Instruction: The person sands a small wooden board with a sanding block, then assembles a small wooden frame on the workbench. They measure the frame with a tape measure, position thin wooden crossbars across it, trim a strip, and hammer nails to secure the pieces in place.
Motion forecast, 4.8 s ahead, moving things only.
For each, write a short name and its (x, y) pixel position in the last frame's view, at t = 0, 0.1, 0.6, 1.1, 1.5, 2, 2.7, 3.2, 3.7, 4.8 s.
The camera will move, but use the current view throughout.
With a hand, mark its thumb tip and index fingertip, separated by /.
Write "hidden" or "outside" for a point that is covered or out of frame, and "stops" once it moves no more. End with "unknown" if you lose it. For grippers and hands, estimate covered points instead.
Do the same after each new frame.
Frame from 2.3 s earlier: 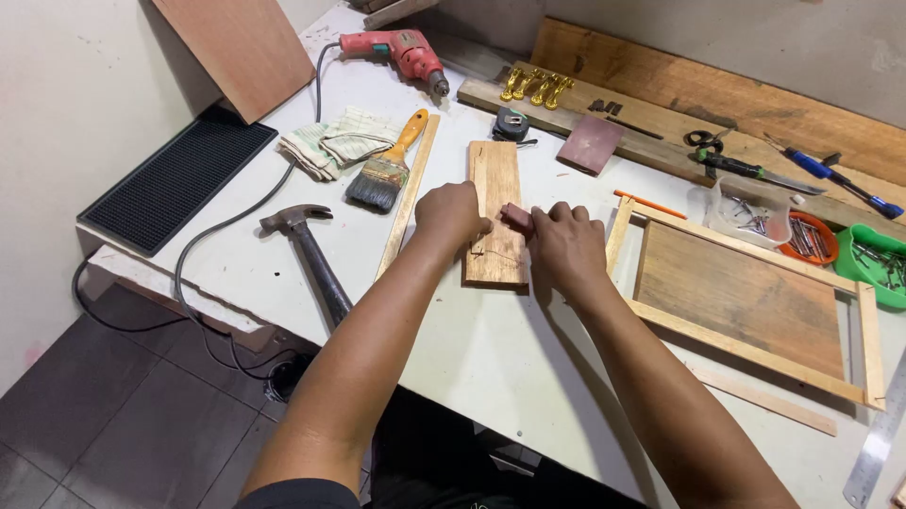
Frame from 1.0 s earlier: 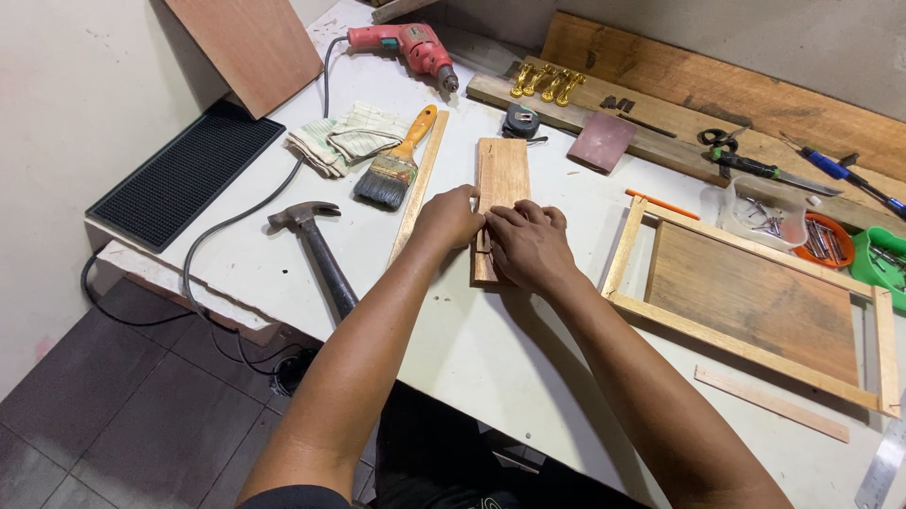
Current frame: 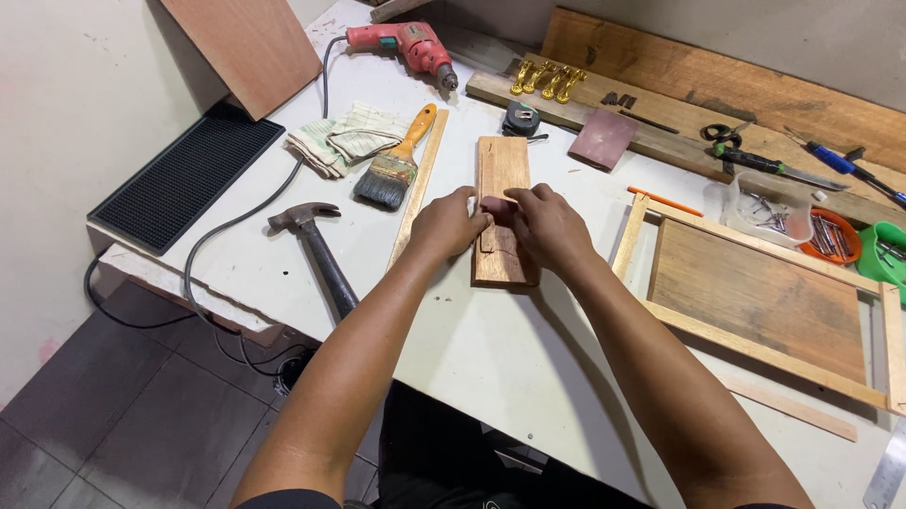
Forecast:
small folded maroon sandpaper: (494, 206) (485, 206) (485, 196) (487, 172) (488, 200) (484, 160) (487, 163) (489, 199) (485, 152) (486, 156)
left hand: (491, 222)/(472, 193) (493, 223)/(467, 182) (497, 238)/(470, 172) stops
right hand: (515, 214)/(510, 192) (505, 225)/(500, 199) (506, 219)/(495, 195) (507, 194)/(498, 181) (508, 223)/(497, 204) (505, 180)/(491, 164) (508, 183)/(497, 167) (505, 223)/(495, 206) (506, 169)/(491, 154) (504, 175)/(489, 161)

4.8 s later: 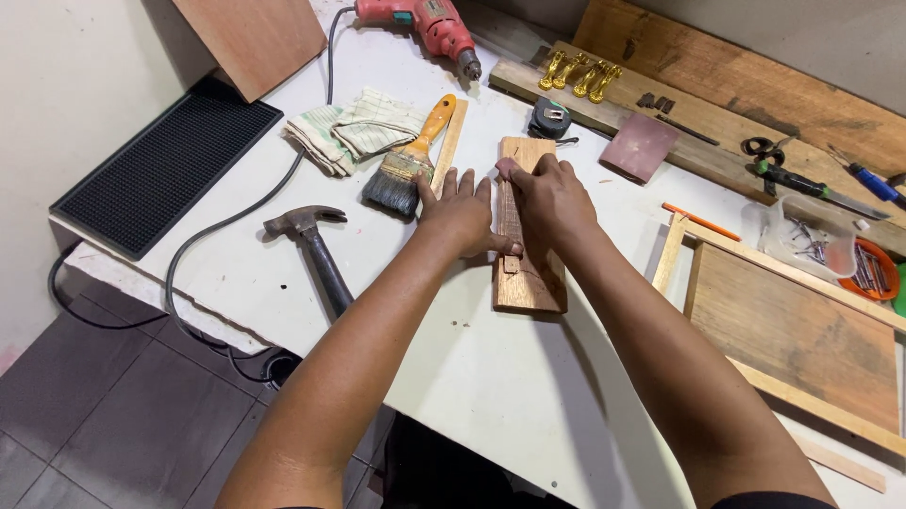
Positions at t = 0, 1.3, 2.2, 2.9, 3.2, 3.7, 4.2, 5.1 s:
small folded maroon sandpaper: (507, 168) (509, 227) (506, 261) (500, 229) (504, 235) (508, 207) (470, 229) hidden
short thin tan wooden strip: (510, 216) (511, 219) (509, 218) (508, 214) (507, 218) (505, 215) (473, 227) (513, 210)
left hand: (518, 255)/(484, 176) (508, 203)/(511, 195) (485, 194)/(510, 193) (487, 202)/(502, 201) (484, 201)/(509, 197) (502, 204)/(508, 187) (466, 241)/(451, 237) (502, 204)/(514, 176)
right hand: (526, 192)/(510, 174) (529, 243)/(508, 226) (539, 286)/(511, 266) (524, 254)/(505, 236) (532, 254)/(514, 235) (523, 221)/(509, 203) (489, 233)/(485, 225) (508, 214)/(529, 211)

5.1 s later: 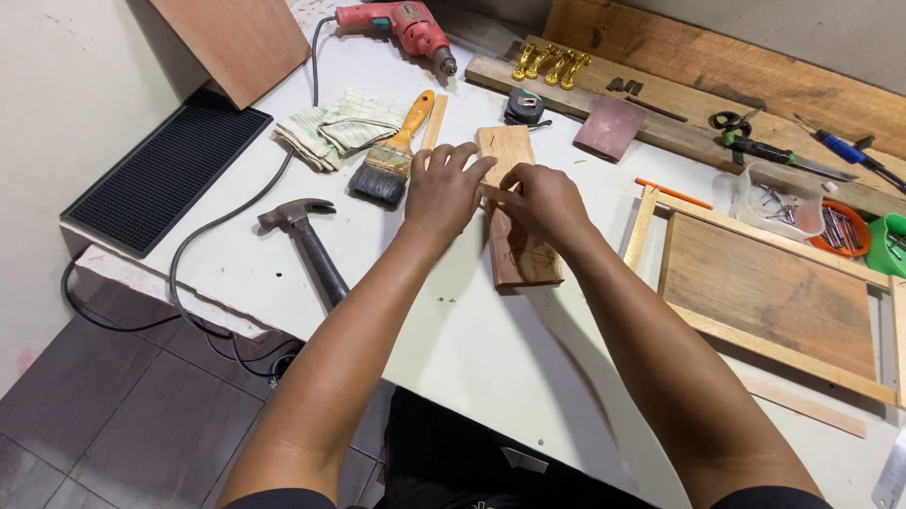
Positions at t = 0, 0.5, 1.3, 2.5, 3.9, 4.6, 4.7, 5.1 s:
short thin tan wooden strip: (491, 192) (506, 196) (513, 179) (554, 195) (789, 350) (770, 411) (765, 416) (762, 410)
left hand: (480, 187)/(489, 159) (487, 186)/(493, 179) (487, 178)/(491, 166) (526, 209)/(525, 182) (791, 359)/(788, 333) (775, 419)/(761, 404) (764, 423)/(744, 406) (769, 426)/(759, 399)
right hand: (486, 197)/(507, 194) (526, 204)/(522, 184) (529, 193)/(532, 177) (589, 218)/(593, 192) (861, 402)/(867, 379) (842, 451)/(848, 440) (840, 454)/(844, 441) (827, 448)/(831, 434)

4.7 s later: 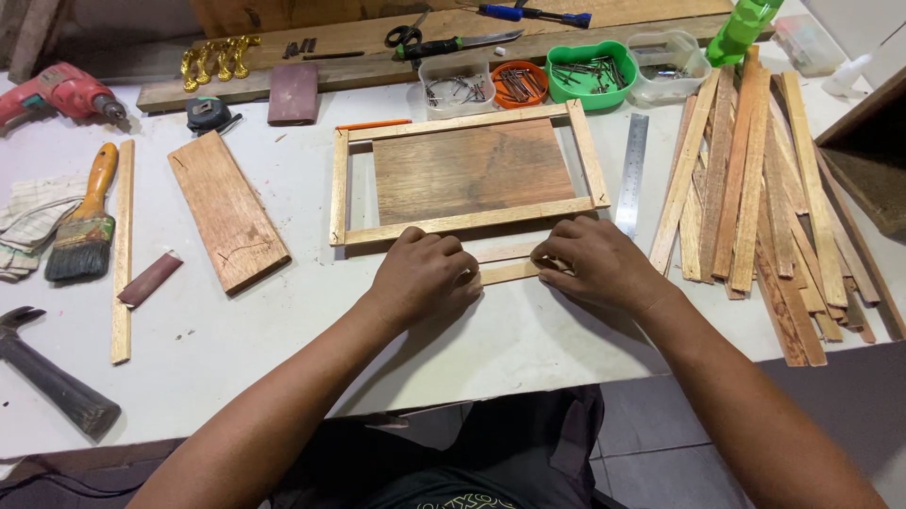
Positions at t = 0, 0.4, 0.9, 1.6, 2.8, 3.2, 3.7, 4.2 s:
short thin tan wooden strip: (510, 273) (506, 270) (535, 276) stops
small wooden board: (226, 211) (226, 211) (226, 211) (226, 211) (241, 210) (234, 213) (187, 230) (127, 246)
wooden frame with panel: (470, 174) (470, 174) (470, 174) (478, 180) (428, 184) (415, 190) stops
paintbrush with orange handle: (86, 216) (86, 216) (86, 216) (86, 216) (86, 216) (86, 216) (86, 216) (28, 251)
folded white cloth: (31, 223) (31, 223) (31, 223) (31, 223) (31, 223) (31, 223) (31, 223) outside
long pale wooden strip: (123, 246) (123, 246) (123, 246) (123, 246) (123, 246) (123, 246) (95, 240) (40, 277)
left hand: (477, 285)/(462, 279) (479, 285)/(471, 267) (368, 194)/(356, 178) (420, 204)/(388, 178) (276, 199)/(252, 190) (215, 242)/(192, 237) (169, 263)/(142, 249) (117, 279)/(90, 277)
right hand: (539, 275)/(541, 262) (529, 276)/(533, 262) (440, 231)/(445, 216) (500, 185)/(526, 155) (321, 193)/(336, 161) (223, 233)/(241, 208) (172, 255)/(194, 227) (119, 270)/(132, 244)

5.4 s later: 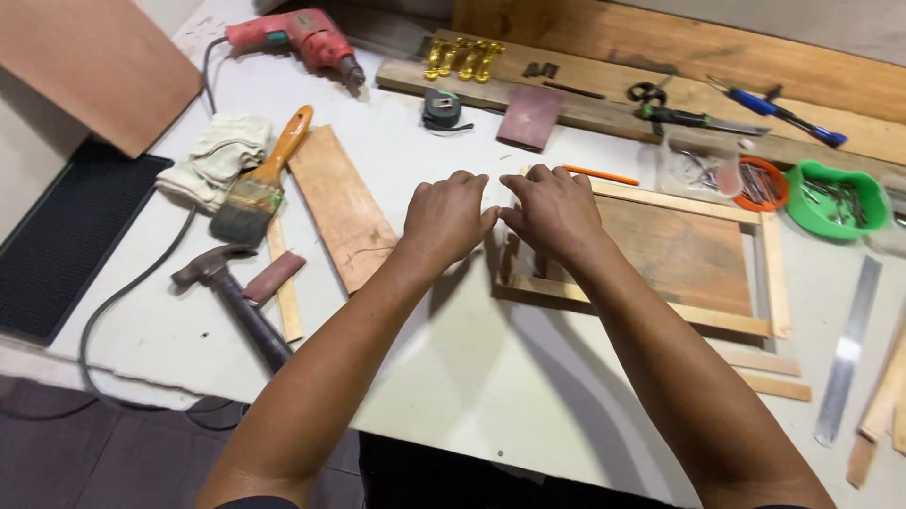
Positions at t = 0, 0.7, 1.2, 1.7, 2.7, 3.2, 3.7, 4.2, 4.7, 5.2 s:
wooden frame with panel: (644, 252) (652, 248) (656, 245) (646, 254) (654, 249) (663, 248) (663, 238) (639, 244) (641, 245) (655, 240)
left hand: (497, 213)/(482, 184) (532, 226)/(513, 196) (532, 227)/(511, 196) (585, 220)/(587, 175) (628, 294)/(626, 257) (627, 297)/(621, 283) (629, 291)/(623, 278) (588, 195)/(594, 183) (585, 198)/(597, 183) (617, 235)/(622, 224)
right hand: (502, 214)/(504, 180) (620, 252)/(623, 229) (615, 247)/(619, 225) (620, 237)/(631, 204) (641, 259)/(642, 240) (651, 306)/(656, 287) (645, 294)/(652, 276) (648, 234)/(673, 215) (647, 234)/(671, 215) (633, 264)/(639, 240)

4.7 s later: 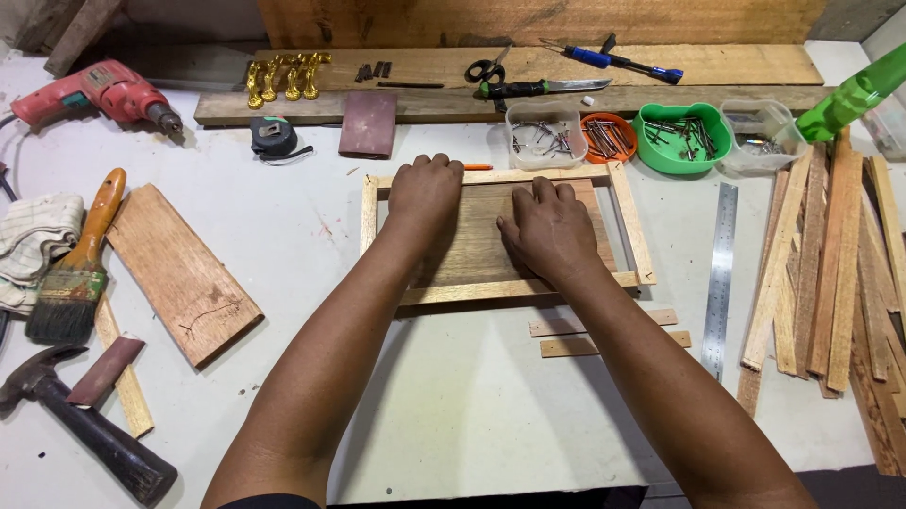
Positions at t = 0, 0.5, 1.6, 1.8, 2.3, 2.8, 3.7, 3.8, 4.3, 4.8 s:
short thin tan wooden strip: (616, 344) (616, 344) (616, 344) (616, 344) (616, 344) (604, 339) (614, 337) (609, 324) (535, 273) (471, 255)
left hand: (439, 197)/(447, 179) (459, 235)/(466, 221) (446, 302)/(448, 287) (449, 300)/(449, 286) (500, 312)/(495, 279) (581, 326)/(578, 316) (613, 348)/(605, 322) (602, 336)/(600, 317) (529, 284)/(526, 263) (468, 271)/(451, 221)
right hand: (500, 222)/(521, 196) (481, 261)/(488, 233) (474, 301)/(479, 284) (474, 302)/(479, 285) (517, 306)/(519, 285) (617, 335)/(616, 316) (632, 340)/(629, 327) (627, 332)/(628, 320) (551, 271)/(559, 234) (478, 249)/(481, 209)

